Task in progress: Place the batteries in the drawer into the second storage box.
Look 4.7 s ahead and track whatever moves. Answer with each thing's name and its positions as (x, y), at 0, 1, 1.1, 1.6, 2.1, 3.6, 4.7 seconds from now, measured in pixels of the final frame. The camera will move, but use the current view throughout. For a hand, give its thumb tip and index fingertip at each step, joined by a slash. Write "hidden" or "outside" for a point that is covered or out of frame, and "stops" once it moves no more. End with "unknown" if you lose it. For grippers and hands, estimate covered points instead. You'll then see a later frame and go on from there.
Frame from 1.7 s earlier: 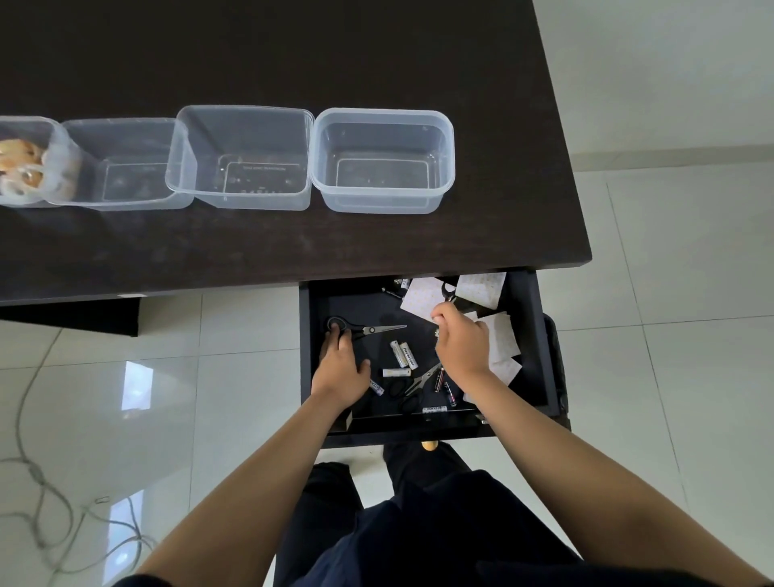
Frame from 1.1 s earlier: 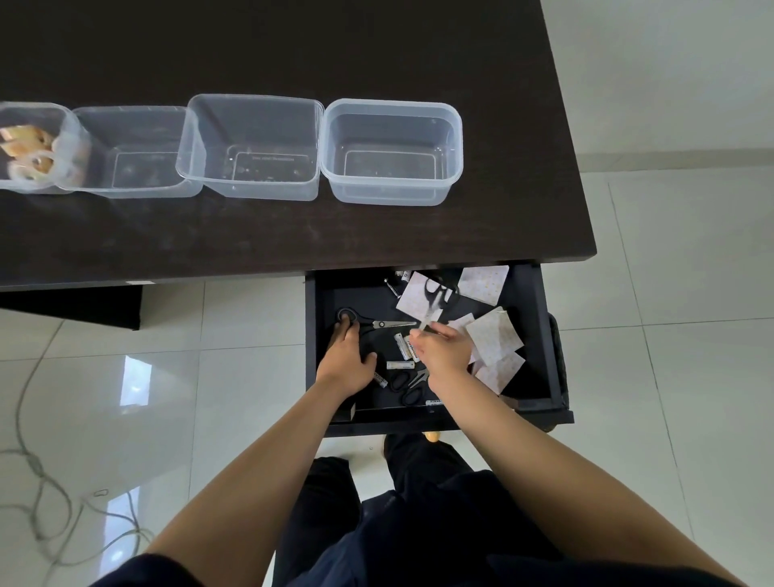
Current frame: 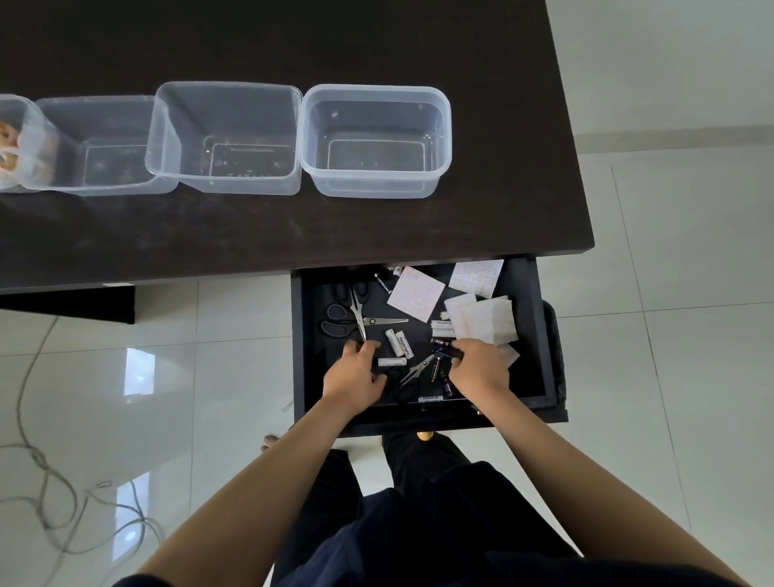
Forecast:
bunch of white batteries: (397, 349) (397, 349) (412, 351) (399, 355) (401, 352) (397, 357) (386, 364)
bunch of white batteries: (443, 328) (443, 328) (443, 328) (440, 339) (443, 348) (442, 366) (447, 358)
left hand: (383, 372)/(376, 339) (396, 372)/(409, 334) (393, 369)/(404, 338) (384, 366)/(389, 349) (391, 364)/(390, 352) (384, 365)/(395, 352) (382, 370)/(387, 360)
right hand: (459, 359)/(453, 344) (448, 362)/(431, 305) (449, 356)/(431, 306) (447, 356)/(435, 331) (449, 359)/(434, 352) (455, 376)/(438, 373) (444, 365)/(432, 355)

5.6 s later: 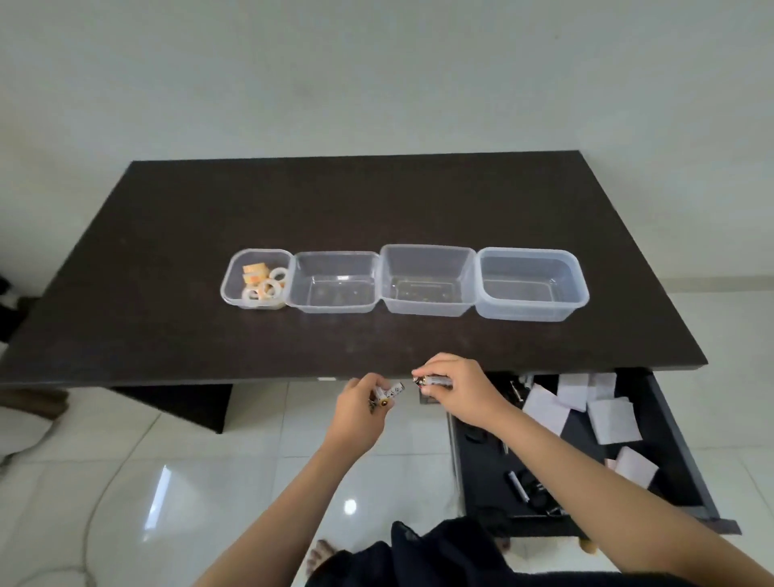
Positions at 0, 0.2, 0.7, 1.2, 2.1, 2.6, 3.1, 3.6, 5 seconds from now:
bunch of white batteries: (385, 395) (322, 368) (315, 281) (327, 285) (318, 289) stops
bunch of white batteries: (433, 380) (369, 350) (344, 277) (350, 292) (347, 282) stops
left hand: (387, 399)/(387, 390) (320, 374)/(321, 364) (302, 283)/(308, 276) (312, 286)/(326, 261) (337, 388)/(343, 366) (470, 431)/(470, 417) (535, 485)/(511, 455) (525, 492)/(515, 467) (535, 485)/(542, 463)
right hand: (426, 388)/(415, 376) (357, 358)/(346, 345) (333, 279)/(323, 272) (345, 281)/(332, 279) (379, 387)/(370, 374) (519, 452)/(516, 435) (588, 477)/(562, 447) (570, 495)/(564, 476) (580, 489)/(562, 483)

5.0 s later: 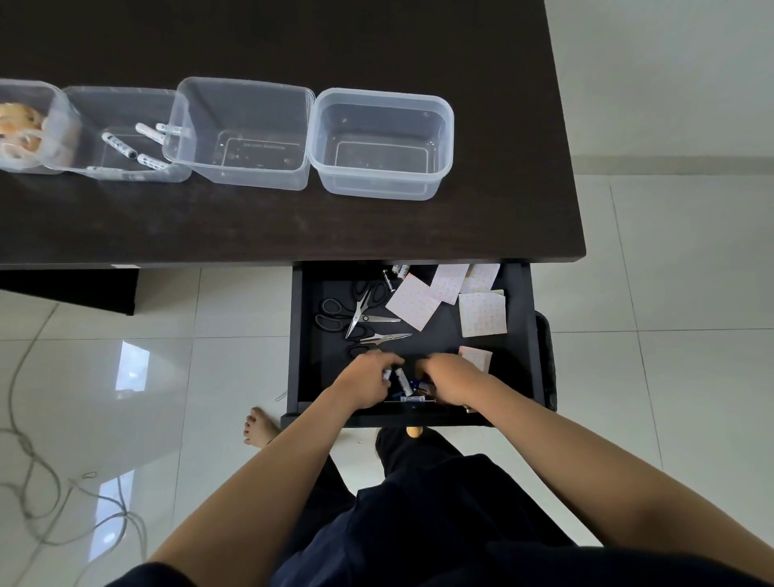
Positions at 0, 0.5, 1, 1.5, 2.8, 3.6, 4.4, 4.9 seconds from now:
handful of white and blue batteries: (398, 380) (401, 391) (388, 393) (383, 391) (93, 192) (139, 150) (119, 153) (119, 153)
handful of dark batteries: (424, 385) (419, 390) (411, 390) (409, 388) (97, 194) (143, 128) (151, 156) (151, 156)
left hand: (384, 380)/(401, 358) (388, 394)/(400, 379) (389, 398)/(395, 387) (384, 389)/(385, 387) (25, 196)/(32, 192) (88, 130)/(111, 122) (77, 223)/(90, 201) (240, 339)/(256, 320)
right hand: (433, 383)/(420, 376) (434, 391)/(420, 383) (400, 400)/(410, 402) (406, 399)/(411, 395) (59, 203)/(82, 201) (129, 135)/(125, 127) (116, 221)/(112, 185) (285, 350)/(295, 326)

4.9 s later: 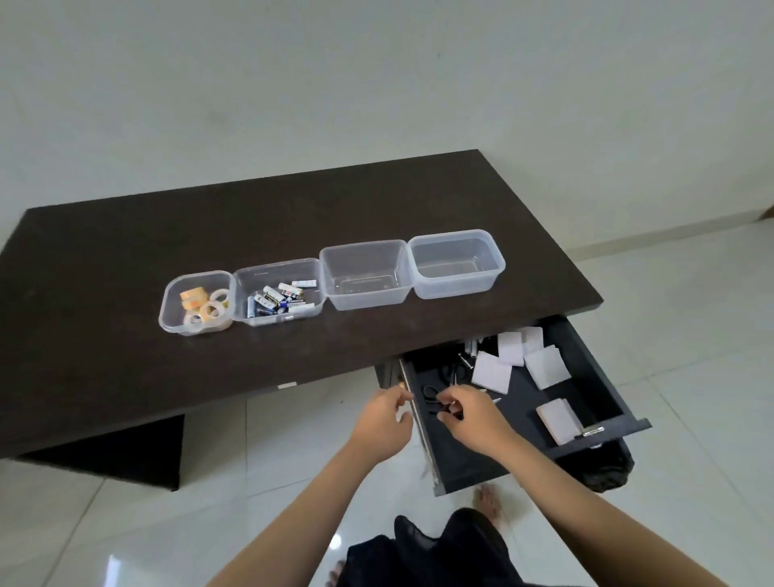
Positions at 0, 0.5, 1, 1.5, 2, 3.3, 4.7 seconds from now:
small bunch of batteries: hidden hidden hidden hidden (435, 409) (489, 401) (341, 362)
bunch of mixed batteries: (469, 351) (469, 351) (475, 372) (486, 391) (486, 388) (525, 362) (393, 352)
pale pink sticky note pad: (491, 372) (491, 372) (514, 379) (523, 391) stops
left hand: (409, 409)/(411, 394) (477, 400)/(453, 364) (473, 408)/(452, 376) (471, 425)/(452, 392) (467, 430)/(459, 408) (497, 402)/(489, 389) (339, 363)/(340, 344)
right hand: (439, 413)/(435, 395) (484, 377)/(484, 348) (468, 385)/(465, 354) (484, 404)/(473, 391) (492, 399)/(477, 390) (523, 367)/(518, 358) (388, 360)/(384, 353)

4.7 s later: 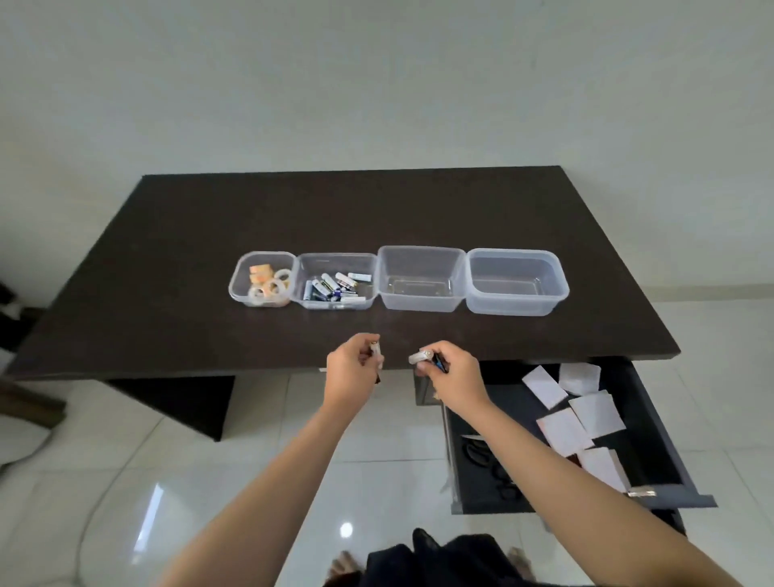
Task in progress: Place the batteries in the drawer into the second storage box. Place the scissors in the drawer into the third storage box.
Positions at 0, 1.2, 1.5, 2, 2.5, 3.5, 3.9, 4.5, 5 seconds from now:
black-handled scissors: hidden hidden hidden hidden hidden (510, 455) (509, 454) (515, 446) (493, 399)
black-handled scissors: (518, 472) (518, 472) (518, 472) (518, 472) (518, 472) (518, 472) (533, 476) (546, 467) (542, 402)
small bunch of batteries: (376, 358) (316, 282) (318, 286) (318, 286) (318, 286) hidden hidden hidden hidden
bunch of mixed batteries: (428, 359) (340, 277) (340, 287) (340, 287) (340, 287) hidden hidden hidden hidden
left hand: (374, 359)/(378, 341) (300, 271)/(308, 258) (292, 291)/(301, 280) (358, 378)/(369, 370) (508, 416)/(513, 403) (498, 483)/(503, 452) (495, 474)/(498, 460) (502, 466)/(507, 441) (477, 423)/(483, 401)
right hand: (422, 366)/(419, 358) (339, 271)/(329, 267) (341, 293)/(335, 284) (404, 392)/(402, 381) (550, 433)/(552, 422) (571, 465)/(566, 440) (531, 488)/(531, 465) (547, 481)/(539, 461) (532, 409)/(540, 405)

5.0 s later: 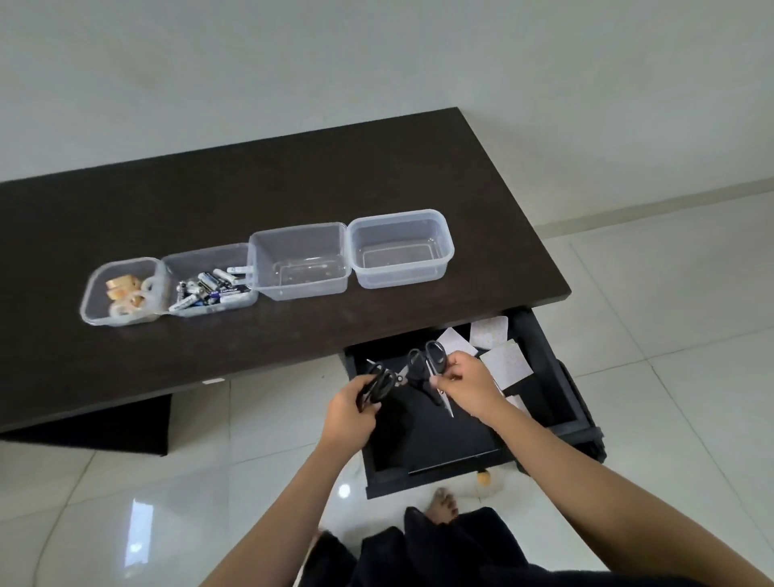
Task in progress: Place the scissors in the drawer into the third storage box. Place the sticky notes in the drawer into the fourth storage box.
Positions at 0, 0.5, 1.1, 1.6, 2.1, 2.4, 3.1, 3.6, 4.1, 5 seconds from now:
black-handled scissors: (389, 379) (264, 348) (225, 301) (296, 256) (313, 267) (292, 270) stops
black-handled scissors: (437, 373) (300, 355) (287, 306) (333, 224) (338, 234) (312, 245) (306, 264) stops
left hand: (375, 406)/(381, 382) (249, 379)/(252, 355) (222, 335)/(215, 295) (282, 271)/(295, 246) (293, 267)/(306, 242) (282, 265)/(281, 230) (281, 287)/(270, 244) (321, 417)/(312, 373) (456, 410)/(439, 378) (461, 415)/(460, 398)
right hand: (430, 380)/(439, 374) (288, 366)/(294, 357) (267, 313)/(294, 291) (316, 235)/(336, 202) (324, 246)/(341, 216) (304, 252)/(318, 228) (307, 254)/(311, 237) (359, 394)/(360, 374) (484, 403)/(487, 380) (511, 375)/(493, 367)

